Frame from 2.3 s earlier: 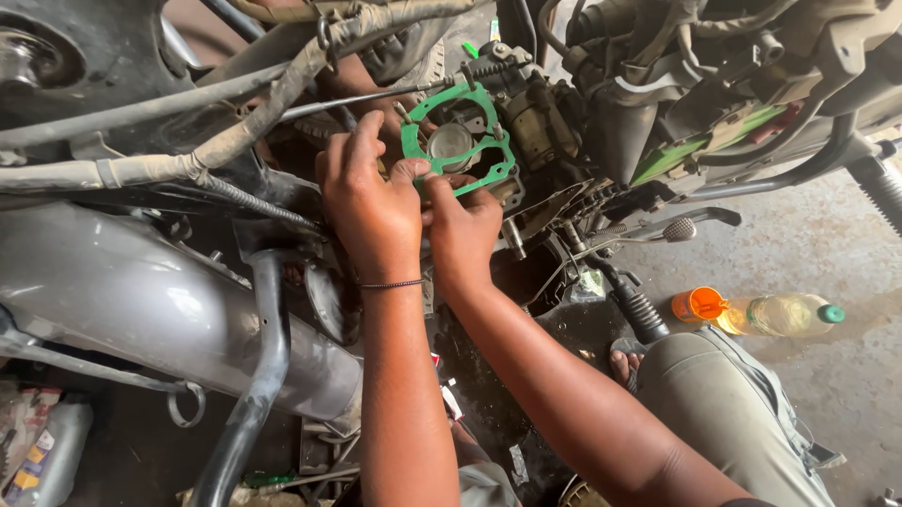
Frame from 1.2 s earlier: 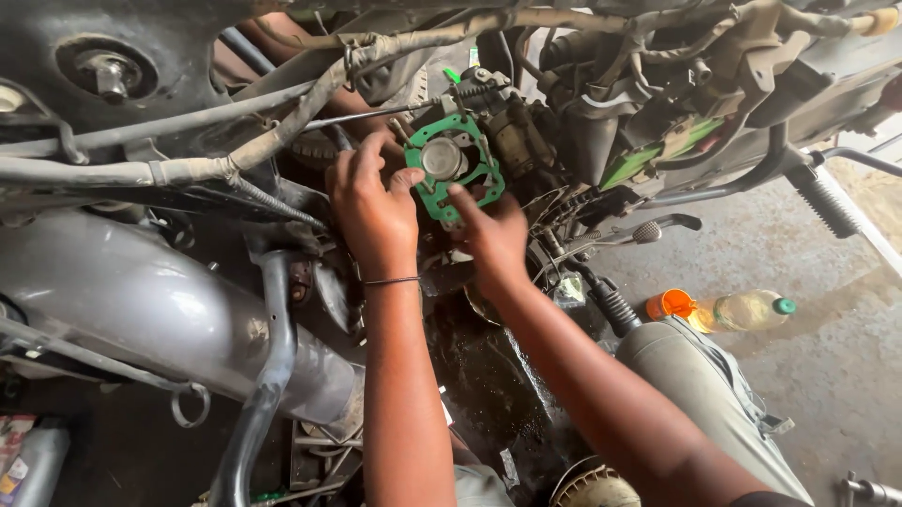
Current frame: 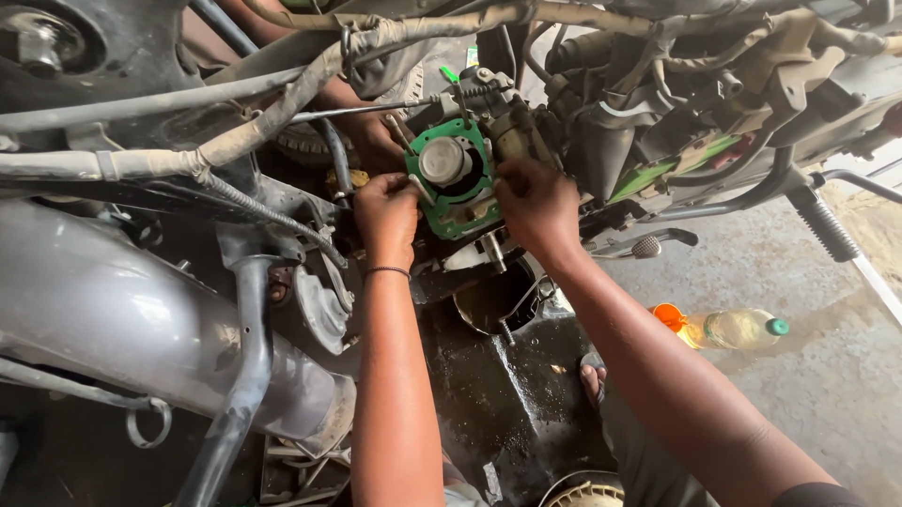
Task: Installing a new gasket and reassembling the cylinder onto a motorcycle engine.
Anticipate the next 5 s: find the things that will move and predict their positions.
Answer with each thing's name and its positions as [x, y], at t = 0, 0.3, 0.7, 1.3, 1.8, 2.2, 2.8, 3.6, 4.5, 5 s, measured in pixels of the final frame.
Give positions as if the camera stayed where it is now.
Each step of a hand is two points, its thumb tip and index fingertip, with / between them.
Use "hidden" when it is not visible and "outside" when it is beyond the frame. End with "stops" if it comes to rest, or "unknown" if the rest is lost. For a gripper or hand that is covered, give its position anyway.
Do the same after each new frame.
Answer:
green cylinder gasket: [454, 175] [456, 177] [453, 179] [452, 179] [452, 195] [455, 197] [453, 199] [454, 198] [441, 198] [441, 198]
left hand: [420, 178]/[416, 178] [420, 175]/[420, 175] [418, 178]/[420, 182] [417, 178]/[419, 181] [416, 180]/[419, 186] [412, 186]/[416, 192] [420, 193]/[420, 186] [421, 200]/[420, 181] [421, 197]/[420, 186] [428, 181]/[408, 181]
right hand: [500, 183]/[504, 167] [514, 171]/[510, 149] [508, 166]/[498, 149] [501, 172]/[492, 160] [494, 172]/[498, 155] [502, 174]/[497, 159] [498, 180]/[489, 164] [489, 174]/[496, 164] [462, 226]/[449, 209] [467, 230]/[443, 212]

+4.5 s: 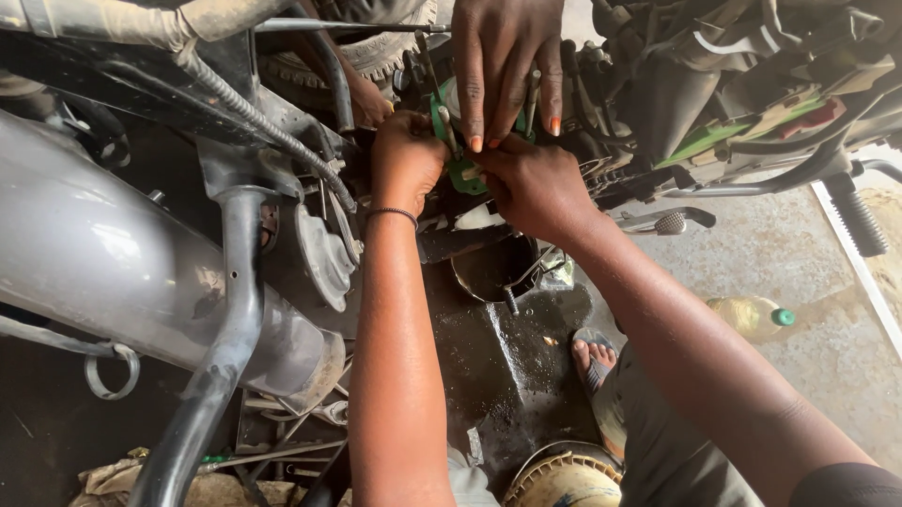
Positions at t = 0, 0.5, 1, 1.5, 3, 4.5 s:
green cylinder gasket: [468, 146] [468, 146] [488, 151] [485, 152] [472, 158] [476, 150]
left hand: [443, 143]/[443, 131] [453, 126]/[429, 123] [447, 120]/[443, 110] [441, 117]/[442, 103] [448, 111]/[443, 104] [445, 107]/[438, 105]
right hand: [489, 182]/[477, 161] [495, 186]/[471, 162] [539, 162]/[545, 150] [506, 172]/[505, 94] [497, 156]/[519, 55] [497, 150]/[490, 89]

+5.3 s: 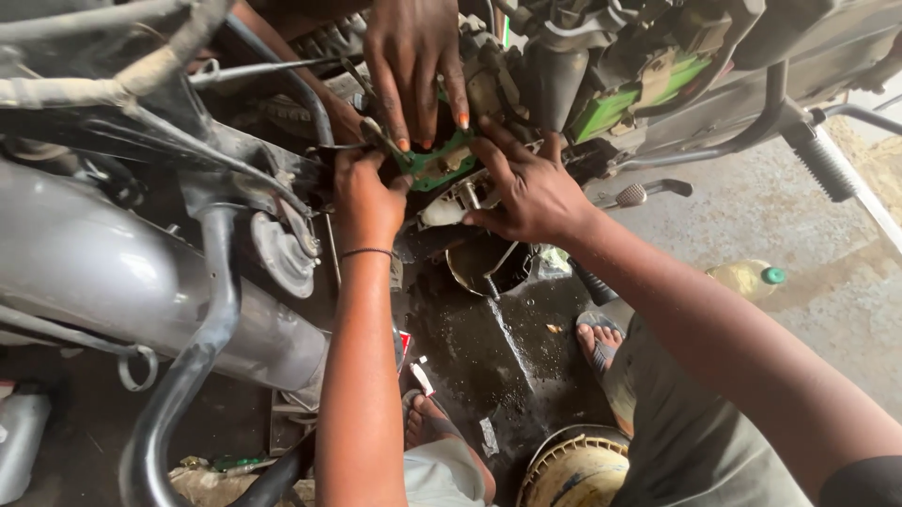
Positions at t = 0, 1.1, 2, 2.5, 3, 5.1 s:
green cylinder gasket: [431, 152] [412, 203] stops
red-orange rag: hidden hidden hidden [696, 444] [716, 468] outside
green-handled screwdriver: hidden hidden hidden [721, 402] [721, 402] [704, 432]
left hand: [406, 176]/[386, 150] [424, 215]/[405, 163] [429, 186]/[392, 141] unknown
right hand: [467, 220]/[479, 136] [437, 235]/[446, 158] [705, 338]/[656, 252] [708, 461]/[741, 441] [745, 464]/[733, 461] [689, 449]/[700, 444]

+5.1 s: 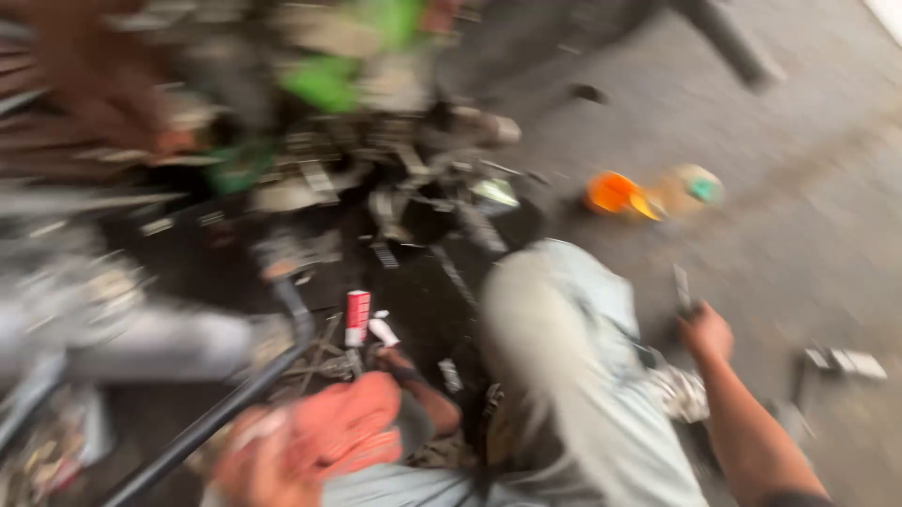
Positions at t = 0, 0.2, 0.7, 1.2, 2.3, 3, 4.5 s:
red-orange rag: [335, 425] [350, 404] [384, 351] [314, 326] [302, 302] [288, 302] [260, 322]
green-handled screwdriver: [685, 299] [696, 292] [374, 296] [262, 259] [278, 237] [217, 188] [170, 48]
left hand: [300, 483]/[309, 484] [322, 394]/[318, 372] [352, 322]/[374, 302] [232, 278]/[263, 271] [214, 265]/[267, 268] [231, 270]/[253, 272] [219, 281]/[239, 288]
right hand: [675, 316]/[691, 310] [694, 299]/[699, 291] [381, 320]/[374, 251] [246, 274]/[242, 222] [267, 256]/[264, 186] [211, 186]/[150, 198] [154, 82]/[107, 57]

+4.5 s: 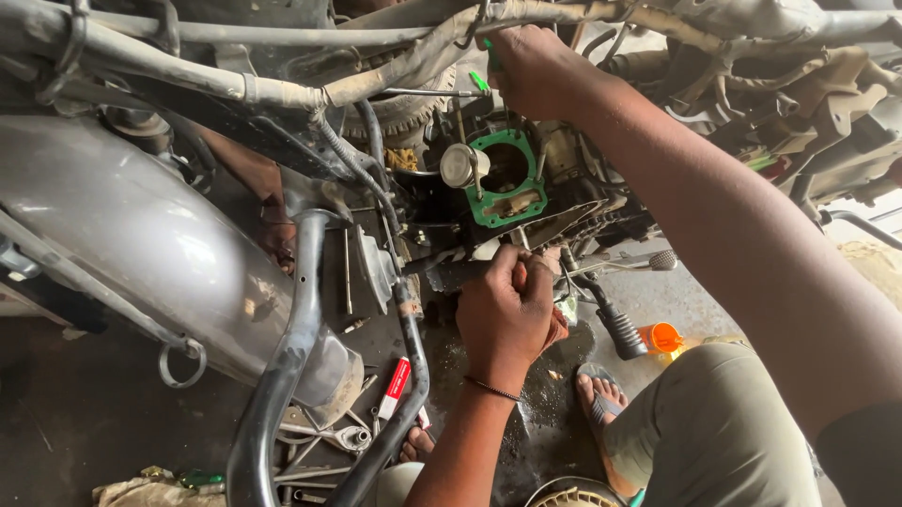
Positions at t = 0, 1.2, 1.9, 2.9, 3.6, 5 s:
red-orange rag: [550, 313] [534, 287] [528, 304] [530, 309] [507, 280] [535, 289]
green-handled screwdriver: [492, 59] [582, 163] [498, 90] [482, 74] [530, 74] [489, 69]
left hand: [533, 258]/[534, 273] [501, 244]/[508, 239] [490, 233]/[511, 263] [495, 228]/[517, 263] [466, 228]/[492, 241] [485, 216]/[513, 246]
right hand: [493, 75]/[484, 38] [551, 172]/[575, 123] [497, 100]/[488, 75] [482, 86]/[466, 55] [529, 94]/[524, 55] [482, 83]/[477, 44]

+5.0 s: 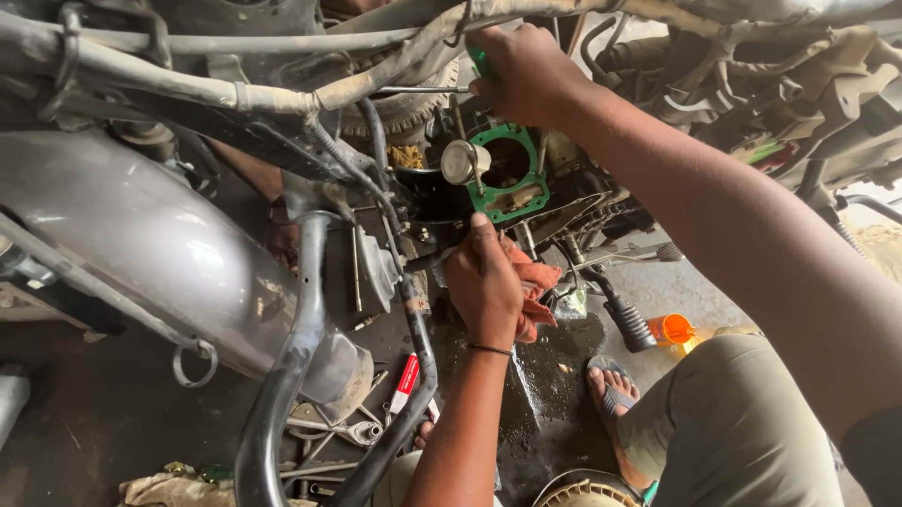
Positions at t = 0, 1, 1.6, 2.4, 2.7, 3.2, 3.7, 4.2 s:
red-orange rag: [530, 286] [518, 280] [526, 272] [515, 283] [516, 283] [517, 289] [546, 345] [556, 400]
green-handled screwdriver: [481, 68] [524, 58] [565, 56] [471, 59] [466, 60] [578, 163] [894, 412] hidden
left hand: [477, 215]/[508, 244] [461, 212]/[487, 225] [452, 212]/[492, 247] [473, 210]/[498, 255] [477, 209]/[497, 247] [465, 218]/[496, 248] [500, 280]/[513, 306] [517, 364]/[519, 355]
right hand: [474, 82]/[467, 43] [512, 73]/[516, 43] [541, 86]/[561, 35] [456, 75]/[466, 57] [455, 88]/[467, 64] [553, 148]/[568, 130] [868, 407]/[863, 400] [712, 443]/[721, 432]

